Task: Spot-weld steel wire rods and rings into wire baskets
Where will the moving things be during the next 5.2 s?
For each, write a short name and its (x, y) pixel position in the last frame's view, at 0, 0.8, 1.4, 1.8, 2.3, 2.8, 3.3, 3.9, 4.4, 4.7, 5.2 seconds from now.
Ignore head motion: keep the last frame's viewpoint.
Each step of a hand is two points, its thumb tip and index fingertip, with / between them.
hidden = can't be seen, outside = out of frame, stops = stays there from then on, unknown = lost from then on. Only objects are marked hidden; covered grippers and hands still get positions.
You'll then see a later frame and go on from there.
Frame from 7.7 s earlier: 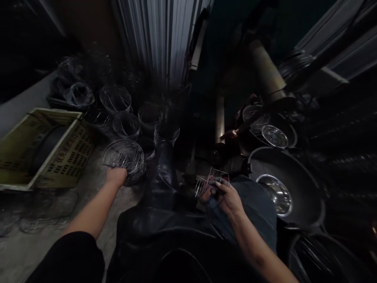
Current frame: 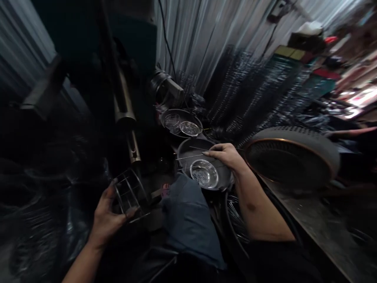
round wire basket frame: (130, 193) (125, 178) (126, 171) (126, 167) (126, 165) (126, 167) (123, 168) (123, 165) stops
bent steel wire rods: (194, 154) (150, 157) (150, 153) (149, 149) (149, 147) (149, 149) (153, 147) (144, 150) (144, 148) (145, 145) (144, 144)
left hand: (134, 204)/(116, 182) (129, 184)/(111, 162) (128, 178)/(111, 156) (129, 175)/(112, 153) (129, 173)/(114, 152) (129, 175)/(113, 152) (127, 176)/(110, 153) (127, 173)/(109, 152) (127, 171)/(110, 151) (128, 168)/(111, 149) (129, 167)/(113, 150)
right hand: (204, 153)/(207, 154) (159, 151)/(163, 151) (158, 146)/(162, 147) (157, 143)/(161, 144) (158, 142)/(162, 143) (158, 143)/(162, 144) (172, 138)/(173, 139) (148, 151)/(152, 151) (147, 148)/(152, 149) (147, 145)/(152, 146) (147, 145)/(152, 145)

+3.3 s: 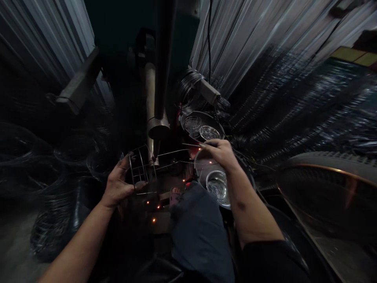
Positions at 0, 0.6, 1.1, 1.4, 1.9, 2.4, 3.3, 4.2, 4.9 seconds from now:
round wire basket frame: (143, 171) (143, 168) (144, 167) (144, 164) (144, 165) (141, 174) (138, 222) (138, 216) (134, 202)
bent steel wire rods: (176, 153) (168, 155) (168, 154) (169, 150) (168, 149) (170, 158) (160, 213) (170, 203) (164, 181)
left hand: (146, 181)/(132, 152) (147, 177)/(131, 150) (147, 175)/(131, 150) (148, 172)/(133, 147) (149, 171)/(135, 149) (147, 186)/(131, 158) (142, 255)/(148, 236) (139, 228)/(123, 200) (143, 214)/(122, 190)
right hand: (199, 146)/(199, 147) (173, 157)/(176, 157) (172, 155)/(175, 155) (172, 151)/(176, 152) (172, 150)/(176, 150) (176, 162)/(178, 158) (142, 196)/(139, 202) (173, 173)/(172, 170) (160, 187)/(162, 182)

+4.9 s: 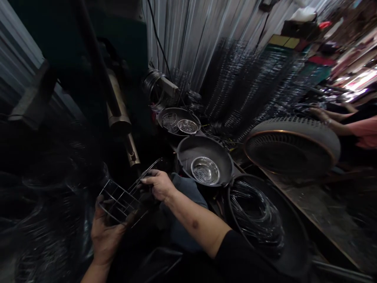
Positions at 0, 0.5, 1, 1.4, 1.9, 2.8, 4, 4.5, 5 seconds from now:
round wire basket frame: (120, 201) (126, 188) (125, 180) (124, 174) (124, 170) (126, 169) (122, 167) (125, 167) (130, 207)
bent steel wire rods: (145, 176) (149, 166) (147, 159) (146, 153) (145, 150) (146, 147) (141, 142) (143, 141) (138, 168)
left hand: (131, 210)/(106, 195) (137, 199)/(109, 182) (136, 192)/(114, 174) (136, 186)/(111, 168) (137, 181)/(111, 164) (138, 181)/(111, 163) (136, 175)/(115, 164) unknown
right hand: (142, 182)/(143, 177) (146, 165)/(149, 162) (142, 157)/(146, 156) (140, 150)/(145, 151) (140, 147)/(143, 147) (141, 145)/(144, 147) (136, 140)/(142, 143) (136, 139)/(142, 142) (117, 208)/(119, 205)

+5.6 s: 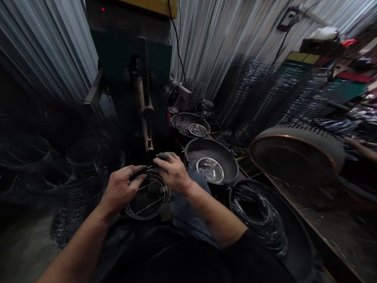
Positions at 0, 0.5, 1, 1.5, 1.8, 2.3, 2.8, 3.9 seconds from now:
round wire basket frame: (146, 196) (155, 214) (157, 203) (157, 199) (157, 199) (160, 196) (159, 195) (156, 194)
bent steel wire rods: (150, 168) (149, 150) (149, 144) (149, 142) (149, 142) (149, 142) (150, 140) (151, 140)
left hand: (147, 174)/(146, 169) (142, 152)/(144, 152) (143, 146)/(145, 146) (142, 144)/(145, 145) (143, 143)/(145, 145) (143, 144)/(146, 144) (141, 143)/(139, 143) (141, 143)/(139, 143)
right hand: (155, 172)/(151, 166) (156, 149)/(154, 151) (158, 144)/(155, 146) (156, 142)/(154, 143) (156, 142)/(154, 143) (154, 142)/(153, 143) (160, 141)/(161, 140) (162, 141)/(166, 142)

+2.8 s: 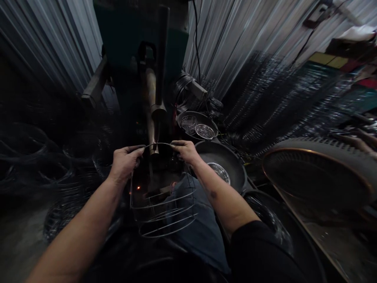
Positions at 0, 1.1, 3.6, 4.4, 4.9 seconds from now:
round wire basket frame: (164, 211) (161, 209) (145, 188) (128, 185) (135, 183)
bent steel wire rods: (157, 144) (158, 143) (169, 174) (153, 168) (160, 168)
small wire piece: hidden hidden (215, 187) (188, 183) (169, 173)
left hand: (146, 148)/(144, 146) (147, 148)/(144, 146) (135, 183)/(132, 178) (126, 186)/(118, 177) (134, 186)/(123, 175)
right hand: (168, 145)/(169, 144) (171, 146)/(174, 146) (210, 186)/(212, 189) (189, 183)/(188, 184) (172, 174)/(174, 175)

